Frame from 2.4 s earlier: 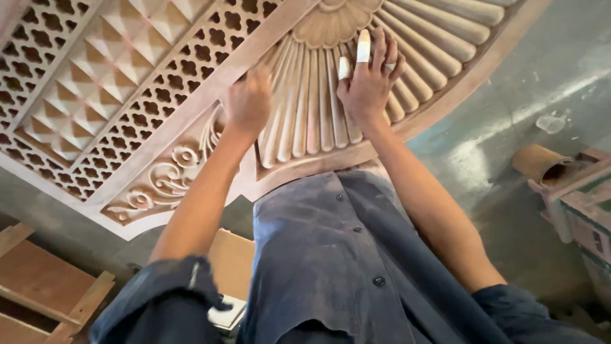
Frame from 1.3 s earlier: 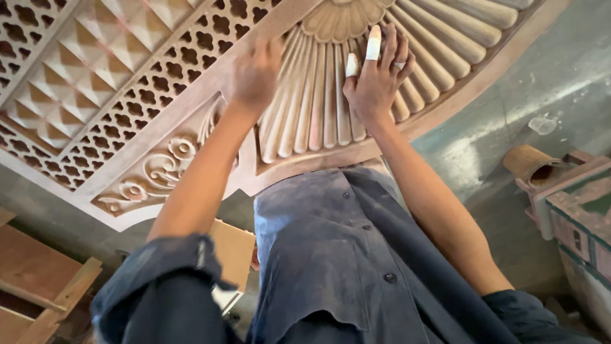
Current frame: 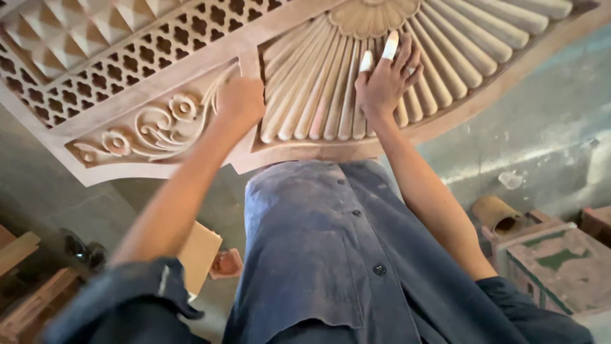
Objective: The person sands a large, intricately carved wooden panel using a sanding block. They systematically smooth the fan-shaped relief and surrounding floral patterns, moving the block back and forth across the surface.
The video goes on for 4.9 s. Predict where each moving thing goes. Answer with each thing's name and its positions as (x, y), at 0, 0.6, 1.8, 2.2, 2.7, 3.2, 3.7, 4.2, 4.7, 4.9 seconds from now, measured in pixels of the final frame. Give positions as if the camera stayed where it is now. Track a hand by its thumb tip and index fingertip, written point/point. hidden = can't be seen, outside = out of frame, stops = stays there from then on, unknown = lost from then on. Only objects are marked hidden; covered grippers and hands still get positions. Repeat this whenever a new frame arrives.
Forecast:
gray sanding block: hidden (269, 125) (292, 31) (303, 27) (284, 31) (294, 33) (289, 36) (280, 31) (273, 40) (283, 39)
left hand: (257, 97)/(253, 96) (267, 127)/(263, 122) (254, 85)/(226, 70) (253, 82)/(225, 69) (252, 82)/(226, 69) (254, 84)/(228, 70) stops
right hand: (364, 71)/(395, 34) (364, 59)/(392, 35) (284, 58)/(272, 36) (298, 59)/(287, 40) (284, 62)/(281, 50) (284, 59)/(265, 35) (292, 65)/(289, 32) (271, 66)/(257, 27) (279, 69)/(265, 49) (280, 63)/(261, 45)

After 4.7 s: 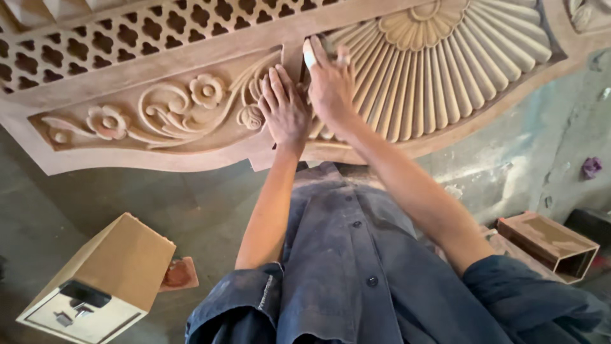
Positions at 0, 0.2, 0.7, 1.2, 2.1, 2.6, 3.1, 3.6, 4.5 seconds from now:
gray sanding block: (326, 45) (339, 46) (333, 41) (337, 44) (355, 46) (356, 42) (328, 59) (325, 41) (309, 117)
left hand: (296, 86)/(273, 66) (295, 86)/(273, 67) (295, 86)/(274, 66) (298, 85)/(275, 65) (293, 84)/(274, 65) (291, 101)/(282, 67) (295, 100)/(281, 68) (291, 101)/(282, 70) (268, 104)/(253, 86)
right hand: (324, 73)/(316, 52) (329, 68)/(314, 47) (323, 68)/(315, 60) (342, 73)/(338, 40) (345, 69)/(332, 45) (348, 60)/(348, 50) (330, 81)/(312, 44) (323, 81)/(315, 42) (319, 146)/(295, 126)

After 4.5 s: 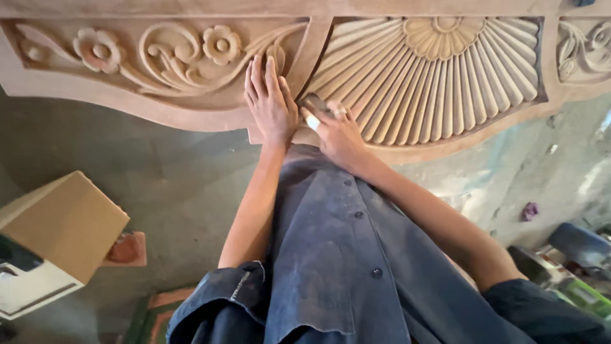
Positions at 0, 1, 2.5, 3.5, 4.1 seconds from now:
gray sanding block: (317, 105) (367, 48) (356, 63) (353, 72) (408, 28)
left hand: (280, 82)/(268, 59) (287, 80)/(269, 59) (291, 78)/(272, 58) (351, 121)/(357, 87) (407, 82)/(403, 41)
right hand: (320, 137)/(301, 112) (360, 66)/(363, 47) (357, 78)/(349, 41) (406, 82)/(409, 67) (411, 94)/(434, 67)

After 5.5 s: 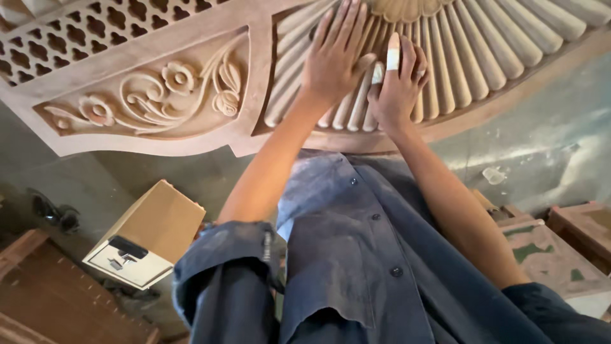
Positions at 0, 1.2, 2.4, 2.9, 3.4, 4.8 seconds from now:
gray sanding block: (317, 32) (275, 92) (283, 112) (285, 82) hidden (285, 76)
left hand: (369, 59)/(358, 13) (305, 111)/(306, 82) (294, 115)/(274, 105) (304, 84)/(292, 79) (318, 63)/(306, 50) (289, 80)/(277, 72)

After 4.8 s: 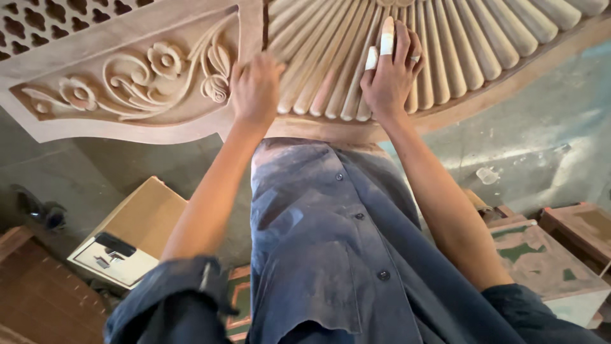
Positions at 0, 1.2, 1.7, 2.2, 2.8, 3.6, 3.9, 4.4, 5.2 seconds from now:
gray sanding block: (274, 59) hidden hidden hidden (321, 23) (300, 81) (293, 100) (295, 94) (331, 65)
left hand: (279, 64)/(266, 56) (320, 80)/(307, 69) (334, 41)/(318, 26) unknown
right hand: (373, 55)/(390, 19) (375, 52)/(398, 14) (373, 59)/(396, 18) (376, 60)/(399, 13) (372, 52)/(396, 16) (374, 48)/(386, 25) (375, 48)/(387, 27) (377, 59)/(384, 32) (380, 51)/(392, 19)

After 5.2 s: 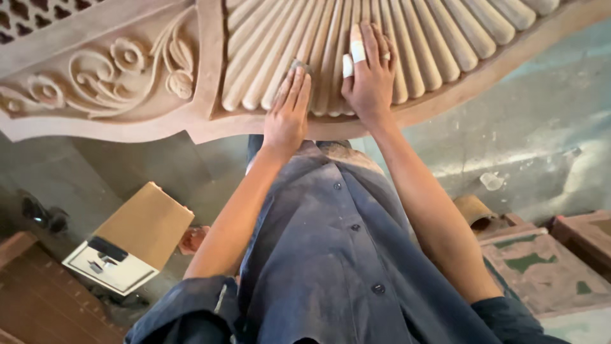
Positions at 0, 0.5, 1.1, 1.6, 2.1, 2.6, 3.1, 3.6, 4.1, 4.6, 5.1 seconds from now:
gray sanding block: (300, 70) (313, 44) outside (293, 11) (277, 71) (281, 96) (279, 86) (302, 62) (302, 82) (320, 43) (303, 22)
left hand: (300, 94)/(305, 64) (310, 73)/(318, 36) (335, 33)/outside (332, 45)/(318, 3) (312, 117)/(291, 81) (313, 123)/(292, 89) (314, 125)/(295, 91) (326, 115)/(311, 84) (329, 131)/(311, 101) (298, 144)/(271, 124) (287, 132)/(261, 117)
right hand: (348, 56)/(357, 24) (350, 52)/(358, 17) (350, 64)/(358, 20) (348, 60)/(354, 20) (348, 61)/(354, 36) (350, 51)/(358, 15) (348, 51)/(357, 27) (348, 45)/(353, 21) (344, 51)/(349, 18) (312, 99)/(287, 75) (306, 79)/(286, 55)

